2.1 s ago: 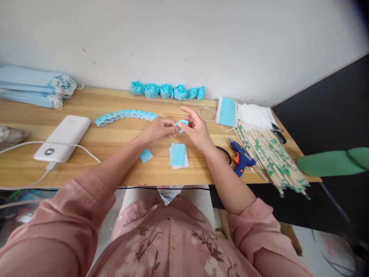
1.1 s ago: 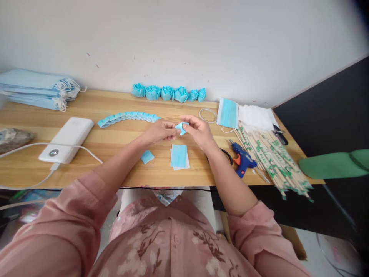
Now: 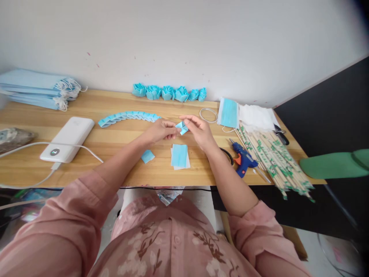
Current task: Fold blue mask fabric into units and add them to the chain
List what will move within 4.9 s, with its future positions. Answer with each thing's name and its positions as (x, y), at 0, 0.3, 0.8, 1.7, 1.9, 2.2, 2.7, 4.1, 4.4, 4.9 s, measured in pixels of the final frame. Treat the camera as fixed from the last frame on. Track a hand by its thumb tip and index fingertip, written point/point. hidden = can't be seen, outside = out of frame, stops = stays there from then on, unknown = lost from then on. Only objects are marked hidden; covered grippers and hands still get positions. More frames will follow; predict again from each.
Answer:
folded blue fabric petal: (182, 128) (184, 129) (182, 126) (183, 124) (183, 124) (183, 124) (182, 124) (171, 116) (170, 108) (175, 114)
left hand: (184, 131)/(174, 137) (182, 132)/(175, 137) (183, 129)/(175, 135) (180, 123)/(175, 131) (182, 124)/(176, 134) (182, 125)/(176, 133) (184, 130)/(176, 134) (172, 116)/(166, 123) (169, 111)/(164, 119) (176, 117)/(169, 124)
right hand: (183, 121)/(179, 118) (180, 125)/(178, 118) (184, 119)/(180, 114) (181, 124)/(179, 115) (181, 124)/(180, 115) (181, 125)/(180, 115) (179, 125)/(179, 116) (221, 98)/(217, 92) (210, 132)/(207, 130) (202, 136)/(201, 138)

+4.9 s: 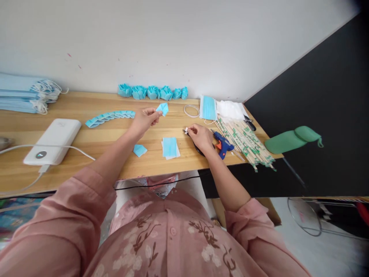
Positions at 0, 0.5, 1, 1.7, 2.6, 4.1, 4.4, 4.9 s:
folded blue fabric petal: (163, 109) (165, 110) (175, 121) (175, 123) (165, 105) stops
small white piece of tape: (186, 129) (188, 130) (183, 128) (178, 128) (167, 110) hidden hidden hidden
left hand: (164, 113)/(157, 119) (167, 113)/(161, 120) (174, 123)/(172, 127) (174, 125)/(171, 129) (166, 108)/(162, 117) (165, 111)/(164, 117) stops
right hand: (188, 129)/(188, 131) (191, 126)/(189, 128) (187, 127)/(183, 128) (182, 127)/(178, 127) (169, 112)/(170, 114) (165, 108)/(168, 113) stops

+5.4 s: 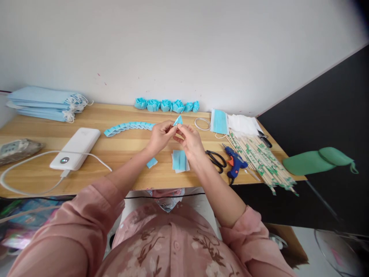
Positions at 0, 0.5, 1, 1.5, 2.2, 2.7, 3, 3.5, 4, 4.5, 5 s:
folded blue fabric petal: (178, 122) (182, 121) (183, 124) (181, 122) (182, 122) (181, 126) (180, 128) (179, 125) (180, 130) stops
right hand: (177, 123)/(180, 127) (182, 123)/(185, 128) (182, 130)/(183, 134) (186, 127)/(182, 129) (182, 128)/(183, 129) (183, 130)/(182, 133) (186, 125)/(183, 134) (184, 124)/(182, 131) (185, 126)/(185, 129) (180, 131)/(180, 132) (183, 127)/(182, 130)

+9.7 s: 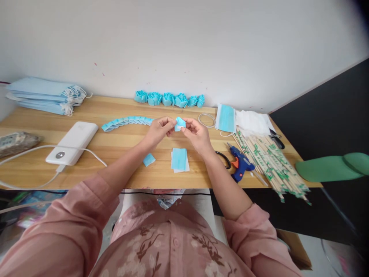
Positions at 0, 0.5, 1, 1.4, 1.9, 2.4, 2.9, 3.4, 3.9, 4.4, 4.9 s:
folded blue fabric petal: (180, 124) (180, 123) (180, 122) (180, 126) (181, 131) (179, 122) (179, 124) (179, 122) (176, 124) (177, 122) (184, 135)
left hand: (180, 121)/(174, 129) (182, 127)/(174, 133) (180, 123)/(175, 129) (181, 129)/(173, 134) (182, 134)/(174, 138) (179, 126)/(173, 131) (178, 127)/(171, 132) (178, 125)/(172, 131) (175, 125)/(169, 130) (177, 122)/(172, 131) (187, 133)/(177, 140)
right hand: (181, 128)/(181, 120) (186, 123)/(186, 119) (182, 126)/(184, 119) (183, 125)/(182, 118) (181, 126)/(181, 119) (184, 123)/(183, 117) (183, 126)/(183, 117) (181, 128)/(182, 118) (206, 115)/(203, 111) (204, 145)/(201, 142) (188, 139)/(187, 130)

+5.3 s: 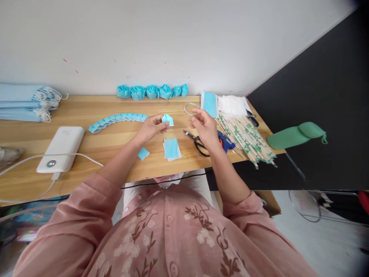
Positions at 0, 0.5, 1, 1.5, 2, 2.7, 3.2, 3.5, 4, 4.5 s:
folded blue fabric petal: (168, 120) (166, 119) (168, 125) (167, 132) stops
black scissors: (197, 142) (195, 141) (198, 111) (188, 109) (183, 118) (182, 117) (181, 114) (177, 115) (175, 114) (189, 130)
thin white tape roll: (192, 109) (192, 109) (192, 109) (178, 117) (176, 127) (174, 123) (174, 118) (173, 120) (172, 119) (171, 114)
left hand: (173, 124)/(168, 126) (170, 118)/(164, 126) (169, 128)/(169, 124) (162, 113)/(165, 112) (174, 127)/(174, 132) (175, 125)/(171, 123) (171, 117)/(170, 122) (172, 120)/(170, 124) (172, 120)/(168, 124) (160, 110)/(159, 114)
right hand: (190, 120)/(188, 113) (200, 146)/(198, 138) (198, 115)/(193, 107) (183, 120)/(180, 105) (180, 130)/(177, 113) (177, 126)/(176, 111) (181, 123)/(177, 110) (180, 123)/(174, 111) (178, 121)/(172, 109) (191, 130)/(182, 128)

